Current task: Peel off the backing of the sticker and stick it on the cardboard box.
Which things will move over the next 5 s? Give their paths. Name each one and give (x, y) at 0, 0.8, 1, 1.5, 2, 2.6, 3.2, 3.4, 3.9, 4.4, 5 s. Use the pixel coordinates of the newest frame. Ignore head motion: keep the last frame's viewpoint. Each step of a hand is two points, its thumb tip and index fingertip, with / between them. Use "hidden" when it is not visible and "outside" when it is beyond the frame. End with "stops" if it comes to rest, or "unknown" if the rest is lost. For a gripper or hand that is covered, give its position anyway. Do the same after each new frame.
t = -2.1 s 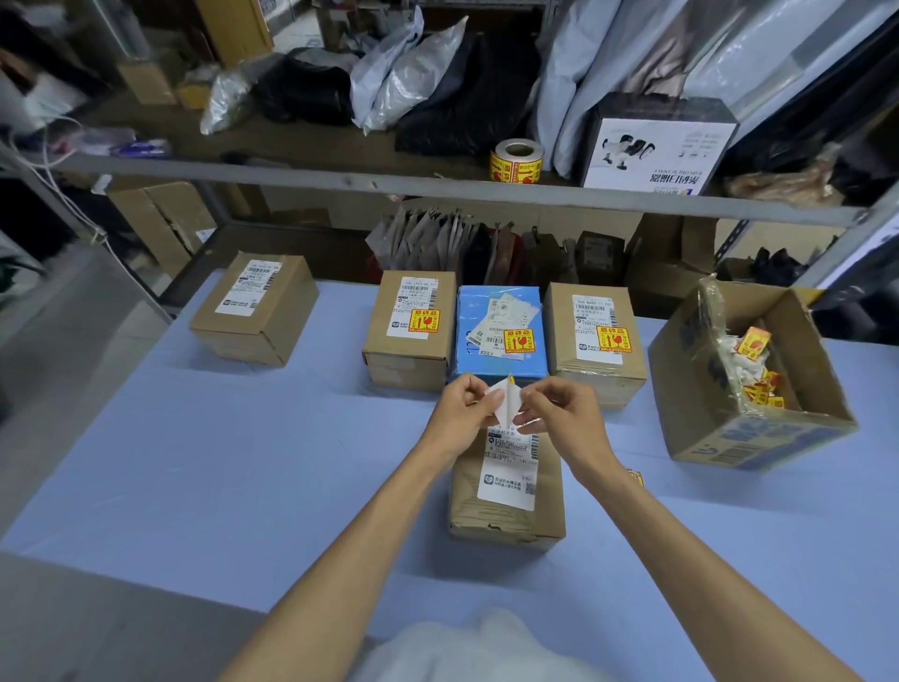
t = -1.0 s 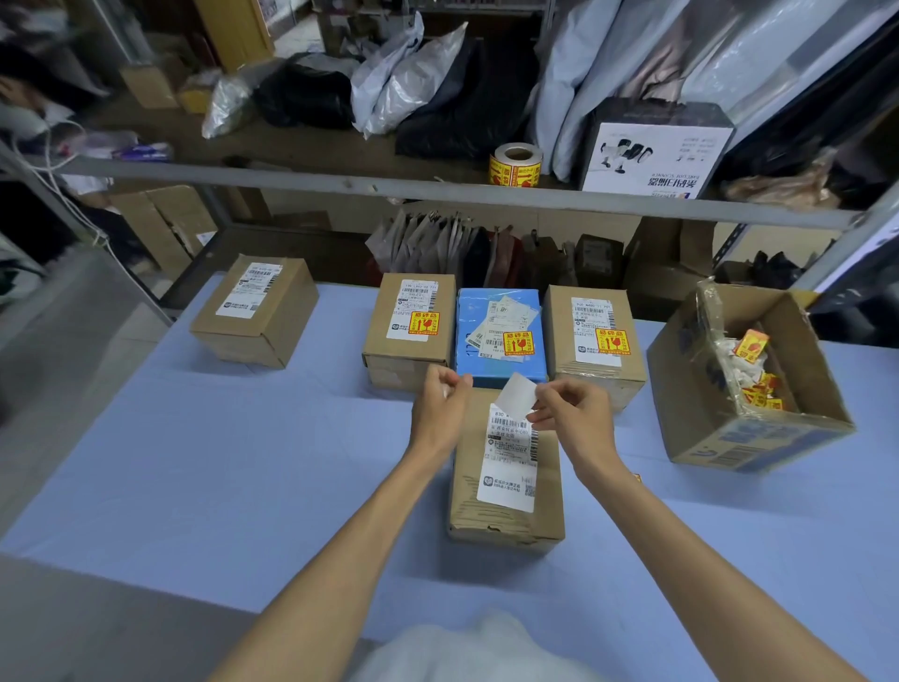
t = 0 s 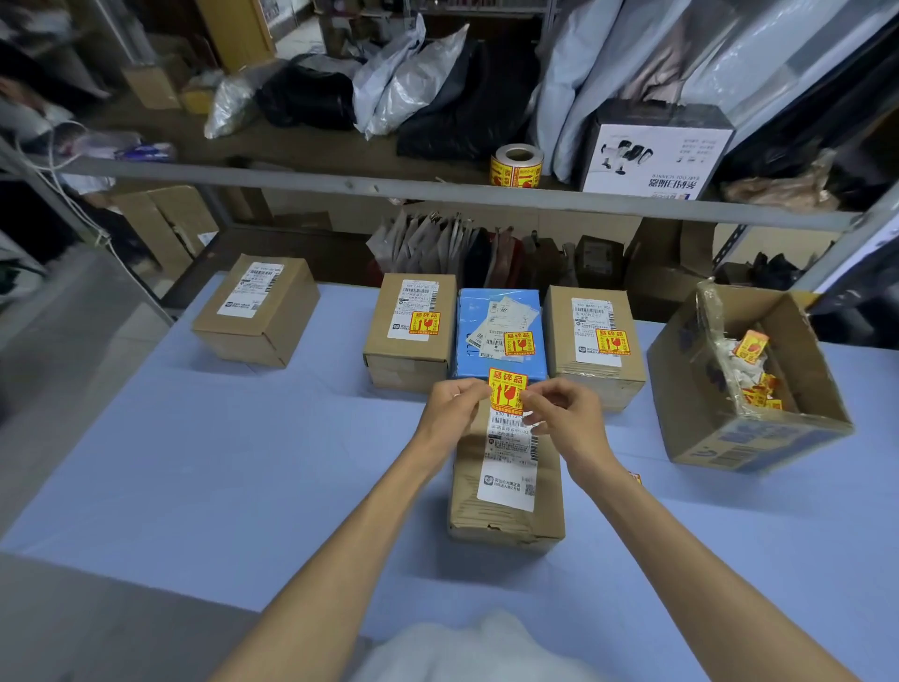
yellow and red fragile sticker: (507, 391) (511, 423) (516, 439) (528, 460) (535, 471) stops
left hand: (490, 385)/(496, 401) (479, 411)/(495, 411) (501, 432)/(497, 435) (514, 455)/(508, 457) (520, 466)/(486, 442) (517, 470)/(487, 444) (519, 473)/(480, 440) (528, 473)/(475, 441) (520, 458)/(477, 437) (495, 461)/(457, 434) (444, 443)/(452, 443)
right hand: (524, 393)/(523, 395) (530, 420)/(529, 428) (535, 435)/(531, 442) (545, 456)/(545, 461) (552, 470)/(575, 447) (547, 473)/(571, 455) (545, 475)/(573, 456) (543, 457)/(569, 454) (531, 484)/(554, 462) (534, 467)/(556, 429) (536, 468)/(568, 431)

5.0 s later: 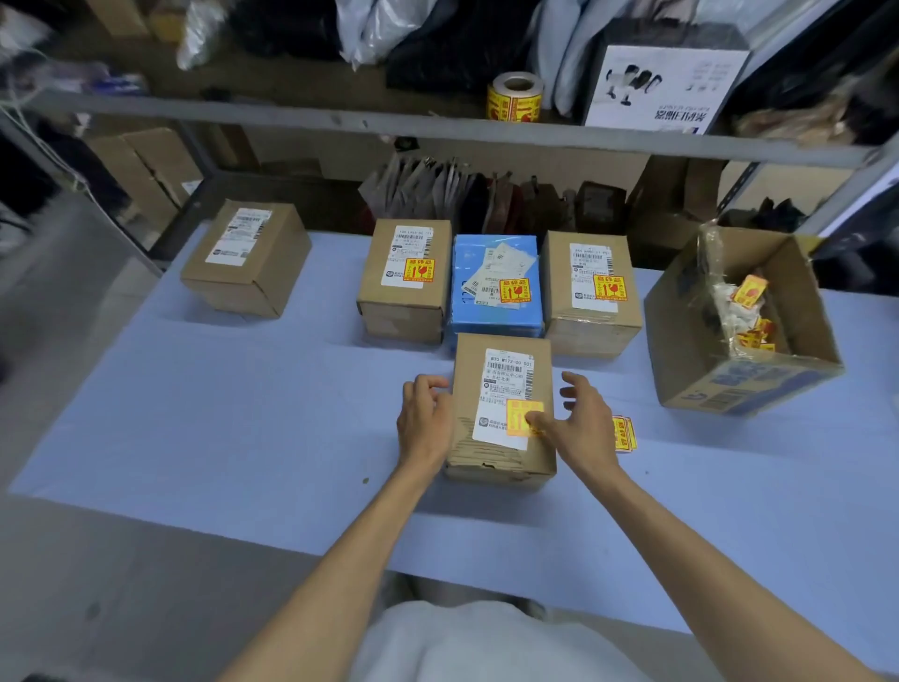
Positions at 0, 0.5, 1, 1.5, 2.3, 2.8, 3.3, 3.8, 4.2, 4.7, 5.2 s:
brown cardboard box with shipping label: (501, 411) (501, 411) (501, 411) (501, 411) (501, 411) (501, 411) (501, 411) (501, 411) (501, 411) (499, 411) (378, 418)
yellow and red fragile sticker: (524, 418) (524, 418) (524, 418) (524, 418) (524, 418) (524, 418) (524, 418) (524, 418) (524, 418) (523, 416) (389, 428)
white sticker backing paper: hidden (483, 360) (543, 316) (547, 301) (627, 298) (761, 307) (776, 283) hidden hidden hidden hidden
left hand: (438, 386)/(446, 386) (482, 321)/(514, 320) (539, 312)/(542, 305) (547, 295)/(549, 291) (625, 295)/(624, 294) (754, 308)/(756, 301) (776, 290)/(781, 261) (737, 295)/(726, 276) (541, 361)/(544, 321) (499, 413)/(455, 372) (351, 433)/(329, 396)
right hand: (529, 410)/(561, 374) (485, 362)/(480, 346) (541, 315)/(541, 315) (548, 299)/(548, 296) (623, 294)/(631, 288) (767, 295)/(758, 293) (822, 286)/(805, 272) (778, 290)/(763, 274) (605, 365)/(591, 361) (526, 422)/(545, 374) (385, 429)/(410, 395)

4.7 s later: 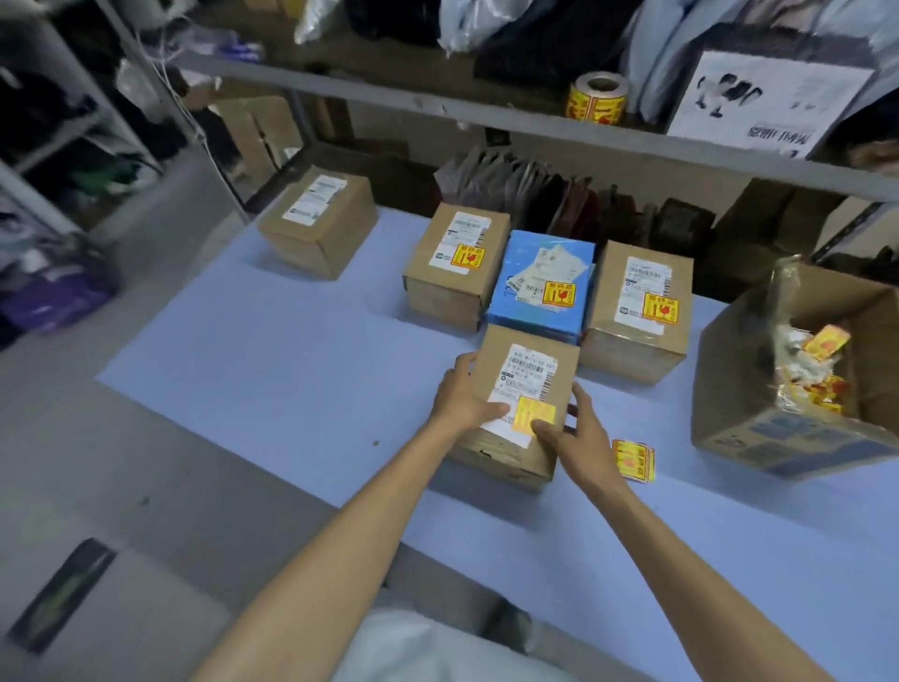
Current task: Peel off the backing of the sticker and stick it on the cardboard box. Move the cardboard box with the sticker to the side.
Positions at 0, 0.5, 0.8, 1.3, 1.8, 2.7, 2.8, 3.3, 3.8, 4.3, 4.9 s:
brown cardboard box with shipping label: (514, 408) (396, 387) (329, 344) (345, 252) (382, 229) (383, 237) stops
brown cardboard box with shipping label: (319, 221) (319, 221) (319, 221) (319, 221) (319, 221) (323, 217) (321, 214) (296, 230) (274, 312) (478, 408) (519, 410)
yellow and red fragile sticker: (534, 416) (400, 396) (327, 345) (345, 247) (383, 229) (393, 234) stops
left hand: (510, 408)/(478, 360) (368, 394)/(357, 356) (296, 341)/(293, 313) (313, 243)/(311, 222) (354, 228)/(352, 207) (312, 203)/(304, 176) (311, 208)/(299, 180) (274, 228)/(263, 210) (240, 308)/(234, 289) (447, 411)/(446, 367) (490, 409)/(484, 364)
right hand: (535, 423)/(567, 381) (398, 397)/(429, 372) (324, 345)/(363, 320) (341, 250)/(362, 231) (371, 244)/(395, 221) (320, 205)/(334, 188) (313, 213)/(332, 193) (281, 244)/(318, 206) (261, 329)/(295, 284) (482, 440)/(537, 396) (530, 444)/(579, 404)

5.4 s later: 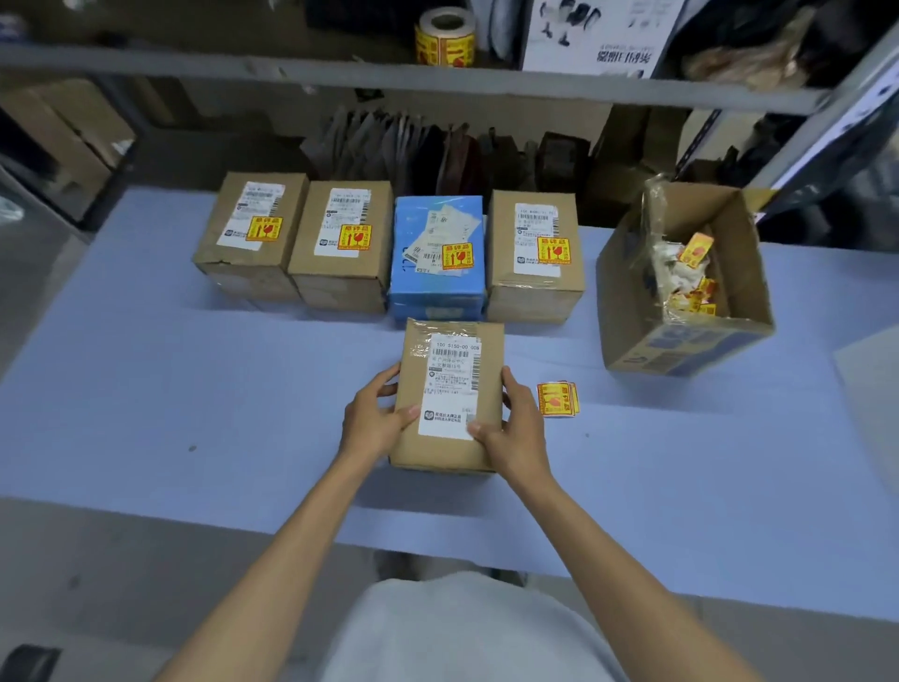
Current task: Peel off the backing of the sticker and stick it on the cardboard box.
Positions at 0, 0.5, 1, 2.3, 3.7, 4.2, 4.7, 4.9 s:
yellow and red fragile sticker: (558, 399) (556, 400) (540, 369) (470, 360) (459, 358) (458, 356) (468, 338) (468, 337)
white sticker backing paper: hidden hidden hidden hidden (450, 359) (448, 357) (422, 342) hidden
left hand: (418, 405)/(401, 362) (419, 402)/(402, 363) (420, 388)/(401, 342) (443, 362)/(449, 368) (465, 335)/(458, 349) (455, 330)/(461, 322) (405, 318)/(423, 320) (390, 304)/(393, 333)
right hand: (470, 424)/(504, 367) (561, 457)/(565, 434) (561, 390)/(557, 375) (473, 339)/(478, 312) (463, 342)/(458, 332) (462, 338)/(452, 331) (494, 328)/(486, 320) (493, 327)/(485, 319)

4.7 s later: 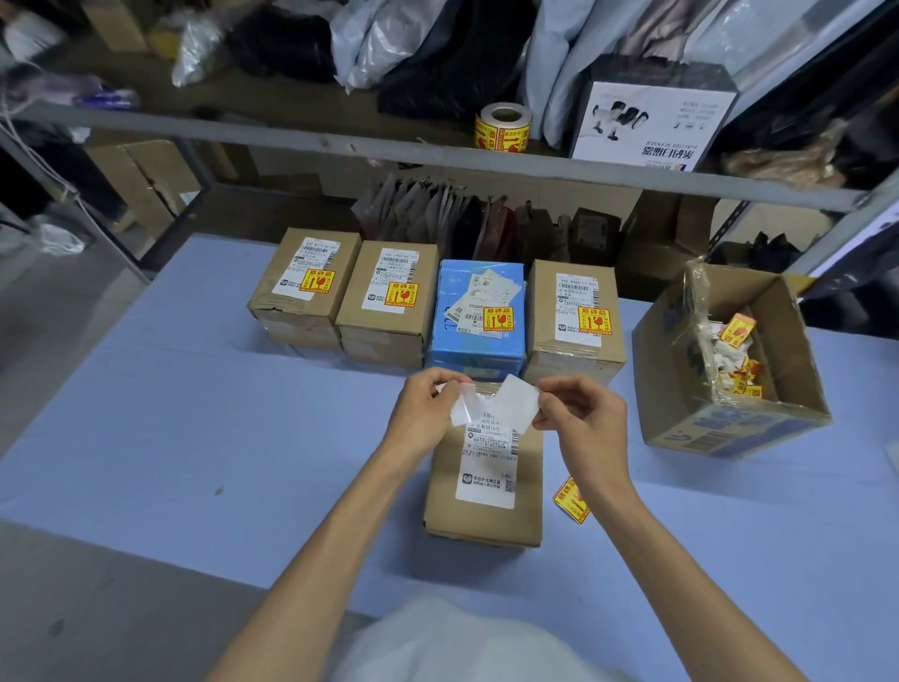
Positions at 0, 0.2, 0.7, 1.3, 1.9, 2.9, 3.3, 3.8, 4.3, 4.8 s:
yellow and red fragile sticker: (514, 404) (514, 403) (511, 399) (512, 393) (520, 393) (514, 474) (523, 472) (516, 471) (512, 475) (511, 478)
left hand: (454, 379)/(472, 383) (441, 365)/(444, 394) (458, 372)/(469, 389) (521, 396)/(510, 390) (499, 390)/(502, 388) (491, 453)/(489, 461) (502, 459)/(498, 467) (497, 459)/(486, 450) (495, 465)/(477, 448) (496, 468)/(475, 445)
right hand: (545, 397)/(538, 389) (544, 395)/(537, 387) (542, 393)/(535, 385) (528, 389)/(522, 384) (534, 388)/(539, 385) (524, 474)/(537, 467) (540, 464)/(542, 466) (529, 470)/(542, 459) (527, 475)/(551, 460) (527, 479)/(547, 472)

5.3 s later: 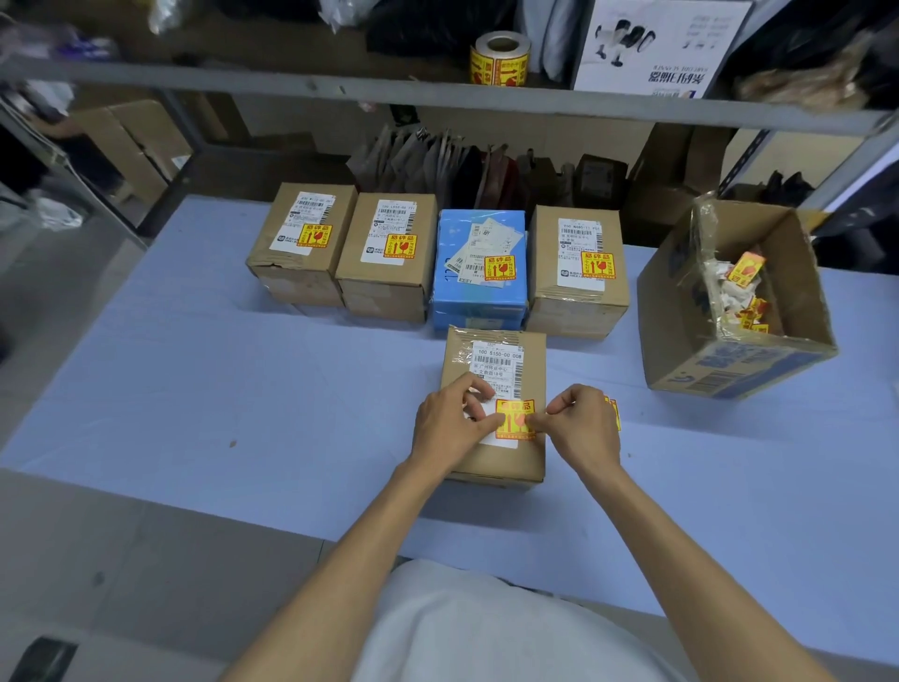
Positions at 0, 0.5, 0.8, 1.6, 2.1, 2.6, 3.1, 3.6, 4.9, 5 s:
white sticker backing paper: hidden hidden hidden hidden hidden (538, 347) (603, 326) (745, 293) hidden hidden
left hand: (504, 416)/(491, 397) (487, 404)/(493, 392) (509, 424)/(504, 399) (471, 403)/(481, 381) (508, 340)/(508, 334) (537, 348)/(536, 335) (601, 323)/(603, 318) (746, 295)/(742, 288) (507, 362)/(511, 336) (484, 381)/(475, 338)
right hand: (526, 414)/(553, 415) (540, 416)/(528, 400) (522, 434)/(522, 400) (538, 395)/(535, 382) (503, 361)/(500, 347) (537, 347)/(544, 342) (613, 324)/(603, 326) (754, 290)/(759, 299) (558, 378)/(563, 364) (534, 396)/(549, 374)

